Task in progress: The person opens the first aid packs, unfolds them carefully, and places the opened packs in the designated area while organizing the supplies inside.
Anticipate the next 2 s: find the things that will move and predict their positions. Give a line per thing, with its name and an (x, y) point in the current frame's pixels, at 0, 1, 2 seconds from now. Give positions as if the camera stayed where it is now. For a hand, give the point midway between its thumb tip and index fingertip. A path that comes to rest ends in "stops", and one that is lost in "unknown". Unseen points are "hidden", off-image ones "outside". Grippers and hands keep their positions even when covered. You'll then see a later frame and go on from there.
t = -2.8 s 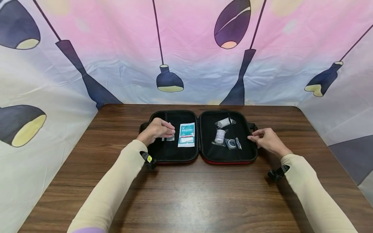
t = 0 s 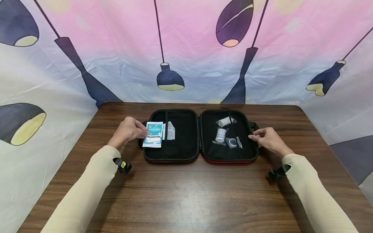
teal and white first aid packet: (153, 135) (153, 139) (166, 145)
left hand: (142, 133) (142, 137) (155, 142)

